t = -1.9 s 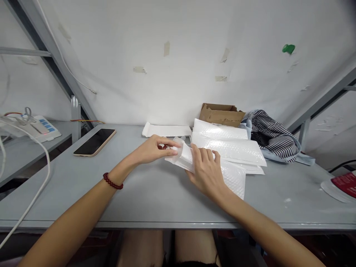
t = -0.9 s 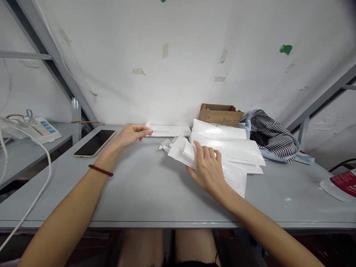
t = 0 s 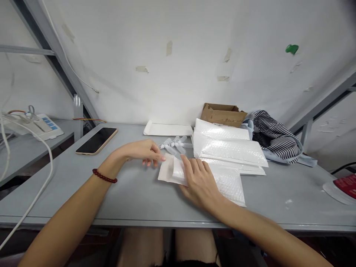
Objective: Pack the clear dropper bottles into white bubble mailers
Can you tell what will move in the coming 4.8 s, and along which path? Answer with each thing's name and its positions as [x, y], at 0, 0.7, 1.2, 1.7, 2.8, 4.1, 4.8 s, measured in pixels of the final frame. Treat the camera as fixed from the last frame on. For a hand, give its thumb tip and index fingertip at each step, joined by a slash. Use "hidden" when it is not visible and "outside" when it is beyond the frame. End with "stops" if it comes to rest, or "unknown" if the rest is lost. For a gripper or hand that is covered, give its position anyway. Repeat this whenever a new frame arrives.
white bubble mailer: [204, 180] [195, 179] [196, 180] [197, 181] [226, 180] [224, 130] [224, 130]
white bubble mailer: [169, 129] [169, 129] [169, 129] [169, 129] [169, 129] hidden [160, 130]
left hand: [167, 160]/[158, 165] [164, 165]/[157, 167] [171, 169]/[161, 172] [170, 159]/[159, 160] [183, 164]/[191, 166] unknown
right hand: [183, 178]/[181, 156] [174, 189]/[165, 175] [174, 186]/[161, 174] [170, 189]/[160, 179] [191, 167]/[184, 164] [186, 175]/[180, 173] [185, 170]/[179, 168]

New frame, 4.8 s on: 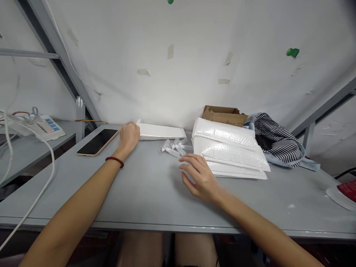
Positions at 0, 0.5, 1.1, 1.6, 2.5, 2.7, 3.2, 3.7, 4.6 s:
white bubble mailer: [161, 131] [173, 142] [197, 165] [192, 183] [193, 178] stops
clear dropper bottle: hidden hidden hidden [166, 145] [168, 146] [161, 149] [166, 165] hidden hidden
clear dropper bottle: hidden hidden hidden hidden hidden hidden [164, 146] [165, 145] [167, 157]
right hand: [185, 172]/[179, 171] [181, 187]/[174, 182] [181, 178]/[181, 156] [179, 196]/[175, 161] [180, 182]/[179, 167] stops

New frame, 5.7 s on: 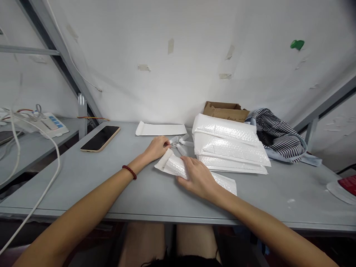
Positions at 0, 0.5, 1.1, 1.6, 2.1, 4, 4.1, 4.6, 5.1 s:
white bubble mailer: [195, 174] [195, 173] [194, 175] [195, 172] [197, 176] [229, 129] [231, 137] [232, 134] [228, 140]
clear dropper bottle: [173, 141] [160, 148] hidden hidden hidden hidden hidden hidden hidden
left hand: [171, 145]/[169, 146] [156, 141]/[156, 141] [162, 176]/[158, 178] [165, 154]/[161, 156] [168, 162]/[161, 163] [193, 136]/[187, 152] [200, 137]/[193, 148] [212, 135]/[206, 140] [209, 140]/[200, 146]
right hand: [180, 176]/[180, 163] [180, 176]/[180, 163] [179, 180]/[177, 163] [177, 178]/[178, 158] [176, 177]/[173, 177] unknown

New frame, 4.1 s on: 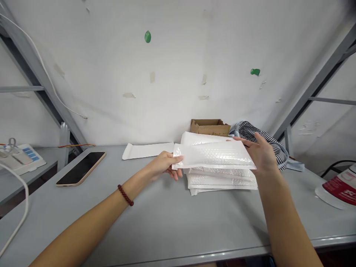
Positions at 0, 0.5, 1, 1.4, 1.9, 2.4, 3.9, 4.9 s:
white bubble mailer: [148, 151] [148, 151] [148, 151] [148, 151] [152, 149] hidden [189, 230] [187, 216]
left hand: [185, 157]/[180, 169] [198, 153]/[192, 159] [195, 159]/[187, 166] [196, 156]/[194, 161] [149, 153]/[146, 150] unknown
right hand: [250, 132]/[234, 140] [225, 143]/[227, 143] [217, 146]/[223, 161] [214, 147]/[214, 145] [207, 152]/[210, 144] [179, 181]/[174, 170] [162, 229]/[166, 180] [170, 216]/[167, 183]

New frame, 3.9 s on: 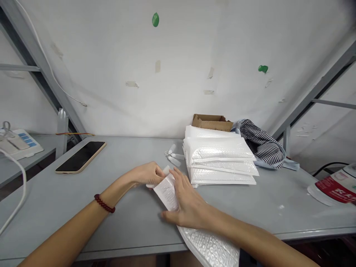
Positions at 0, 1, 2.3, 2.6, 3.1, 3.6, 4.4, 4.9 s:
white bubble mailer: [190, 219] [190, 206] [190, 209] [190, 209] [190, 209] [191, 210] [187, 210] [189, 209]
clear dropper bottle: [174, 161] [175, 160] [161, 166] [162, 167] [161, 169] hidden hidden hidden
clear dropper bottle: [179, 156] [179, 156] [179, 156] [179, 156] [179, 156] [179, 156] [176, 157] [152, 171]
left hand: [166, 184]/[161, 188] [174, 162]/[175, 159] [163, 165]/[161, 168] [163, 166]/[162, 167] [161, 171]/[164, 169] [158, 187]/[152, 188] [175, 158]/[176, 163] [156, 168]/[154, 171]
right hand: [164, 217]/[168, 172] [171, 206]/[169, 175] [171, 204]/[169, 175] [171, 203]/[170, 174] [171, 204]/[170, 176] [169, 206]/[169, 177] [168, 203]/[169, 176] [169, 201]/[169, 175]

